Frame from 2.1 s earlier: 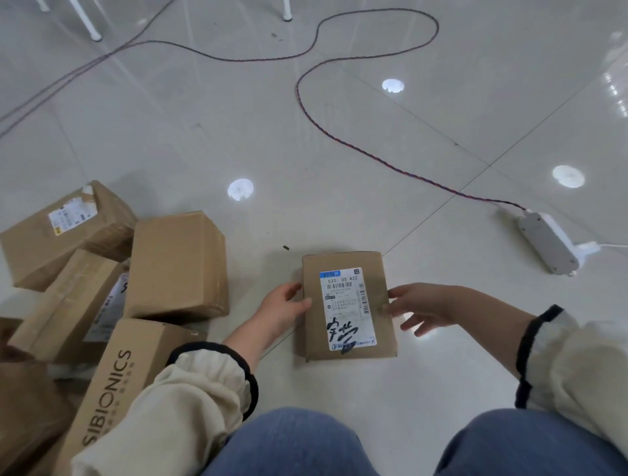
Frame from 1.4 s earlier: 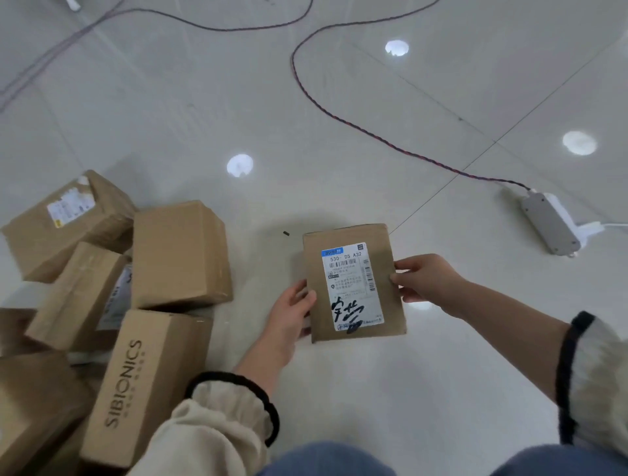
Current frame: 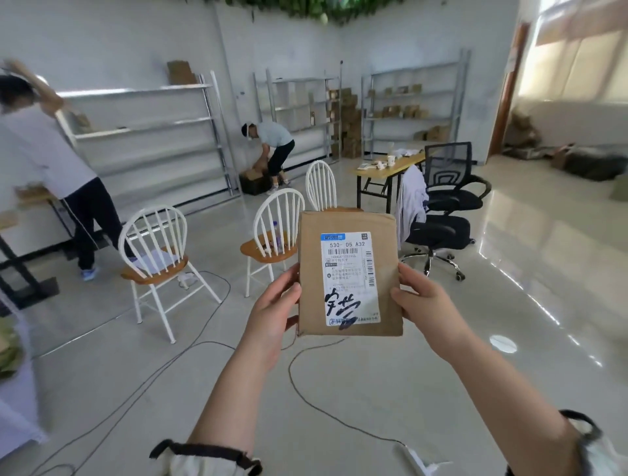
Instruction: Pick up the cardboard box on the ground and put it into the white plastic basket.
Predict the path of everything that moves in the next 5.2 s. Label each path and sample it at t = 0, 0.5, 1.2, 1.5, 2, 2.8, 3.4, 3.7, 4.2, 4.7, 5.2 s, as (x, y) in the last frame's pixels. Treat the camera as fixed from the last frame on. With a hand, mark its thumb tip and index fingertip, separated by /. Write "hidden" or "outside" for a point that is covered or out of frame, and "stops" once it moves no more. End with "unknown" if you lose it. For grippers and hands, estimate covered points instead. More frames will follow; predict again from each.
small cardboard box with black scribble on its label: (349, 274) (367, 211) (397, 204) (562, 254) hidden hidden hidden hidden hidden hidden hidden
left hand: (300, 281)/(304, 261) (311, 221)/(315, 197) (327, 204)/(335, 177) (456, 236)/(474, 208) unknown
right hand: (396, 292)/(380, 261) (419, 230)/(399, 199) (453, 236)/(433, 191) outside unknown

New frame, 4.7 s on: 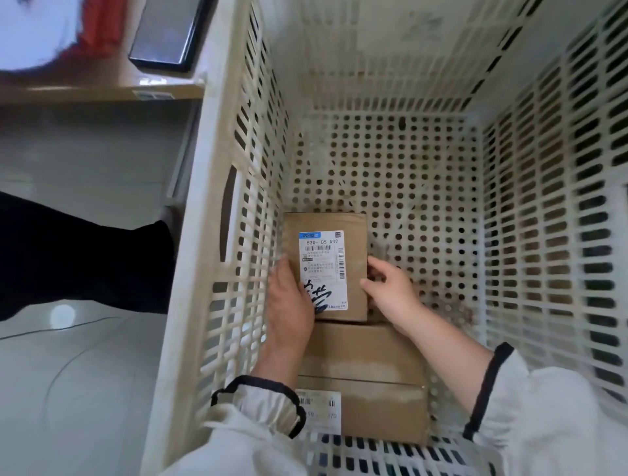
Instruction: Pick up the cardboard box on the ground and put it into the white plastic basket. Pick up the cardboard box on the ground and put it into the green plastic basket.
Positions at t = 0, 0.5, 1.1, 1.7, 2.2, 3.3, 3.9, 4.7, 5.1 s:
left hand: (297, 283)/(283, 257) (314, 297)/(309, 276) (343, 265)/(329, 224) unknown
right hand: (362, 282)/(363, 256) (354, 282)/(359, 256) (378, 246)/(388, 200) unknown

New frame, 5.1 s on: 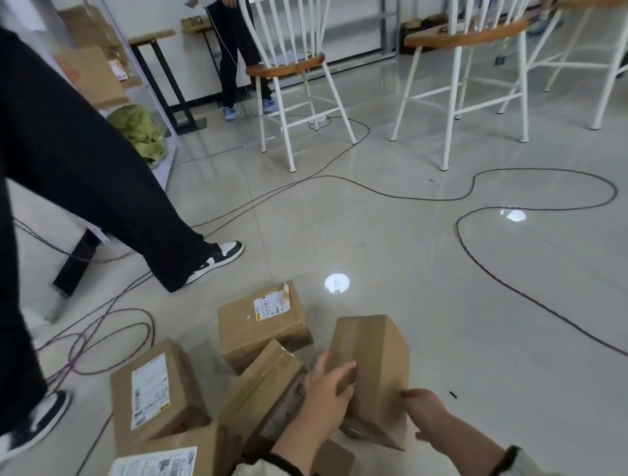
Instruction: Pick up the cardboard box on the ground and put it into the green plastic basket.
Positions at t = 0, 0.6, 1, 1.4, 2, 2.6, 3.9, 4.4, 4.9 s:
cardboard box with white A68 label: (371, 378) (389, 393) (404, 404) (393, 347) (376, 257) hidden hidden hidden hidden
left hand: (352, 385)/(357, 358) (371, 397)/(367, 362) (394, 421)/(374, 396) (381, 377)/(362, 329) (355, 314)/(319, 257) unknown
right hand: (403, 403)/(399, 398) (431, 422)/(430, 421) (437, 396)/(430, 405) (425, 349)/(414, 349) (424, 255)/(403, 233) unknown

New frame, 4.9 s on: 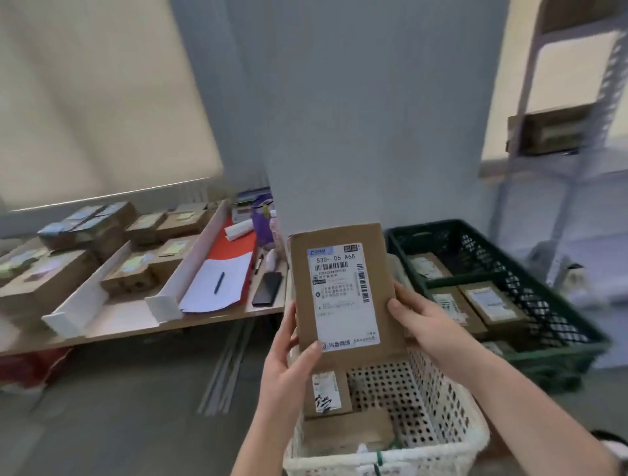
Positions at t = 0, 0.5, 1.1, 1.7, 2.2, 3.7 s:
cardboard box with white A68 label: (346, 297) (409, 276) (479, 215) (468, 249) (465, 264) hidden
left hand: (328, 340)/(296, 300) (389, 304)/(372, 271) (461, 228)/(455, 216) (451, 254)/(446, 256) (450, 268)/(446, 268) (421, 259)/(390, 255)
right hand: (385, 301)/(385, 282) (440, 281)/(436, 266) (502, 214)/(496, 208) (483, 245)/(479, 245) (478, 261)/(474, 264) (462, 210)/(419, 198)

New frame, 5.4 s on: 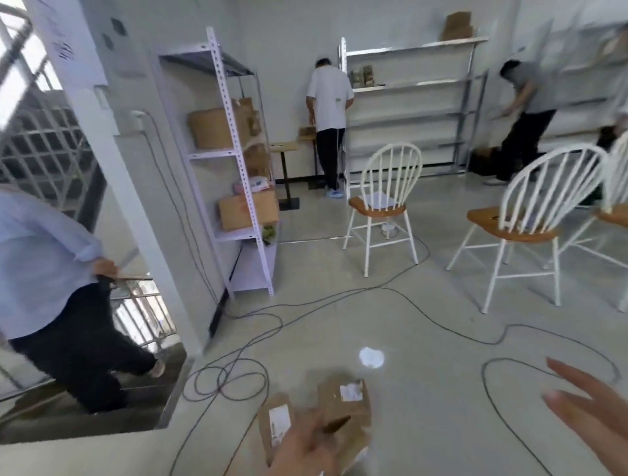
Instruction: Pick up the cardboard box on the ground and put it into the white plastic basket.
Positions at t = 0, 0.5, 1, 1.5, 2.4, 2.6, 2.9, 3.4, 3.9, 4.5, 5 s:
SIBIONICS cardboard box with A34 label: hidden outside outside outside outside outside outside (389, 473) (457, 308) hidden hidden

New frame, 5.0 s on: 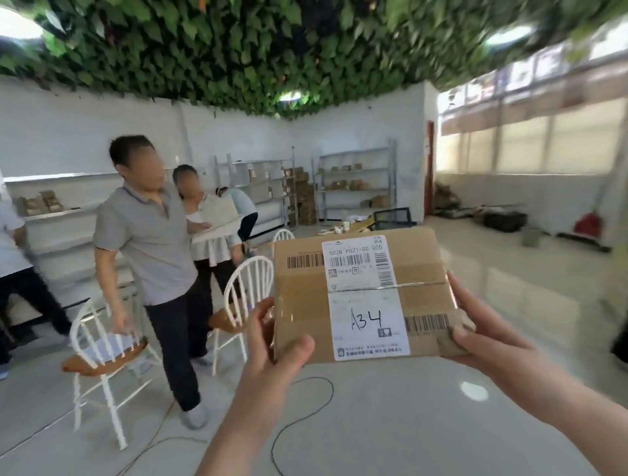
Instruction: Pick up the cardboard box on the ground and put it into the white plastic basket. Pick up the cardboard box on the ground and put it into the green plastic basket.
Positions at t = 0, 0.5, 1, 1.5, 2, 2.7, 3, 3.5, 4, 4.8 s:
left hand: (310, 348)/(274, 296) outside unknown

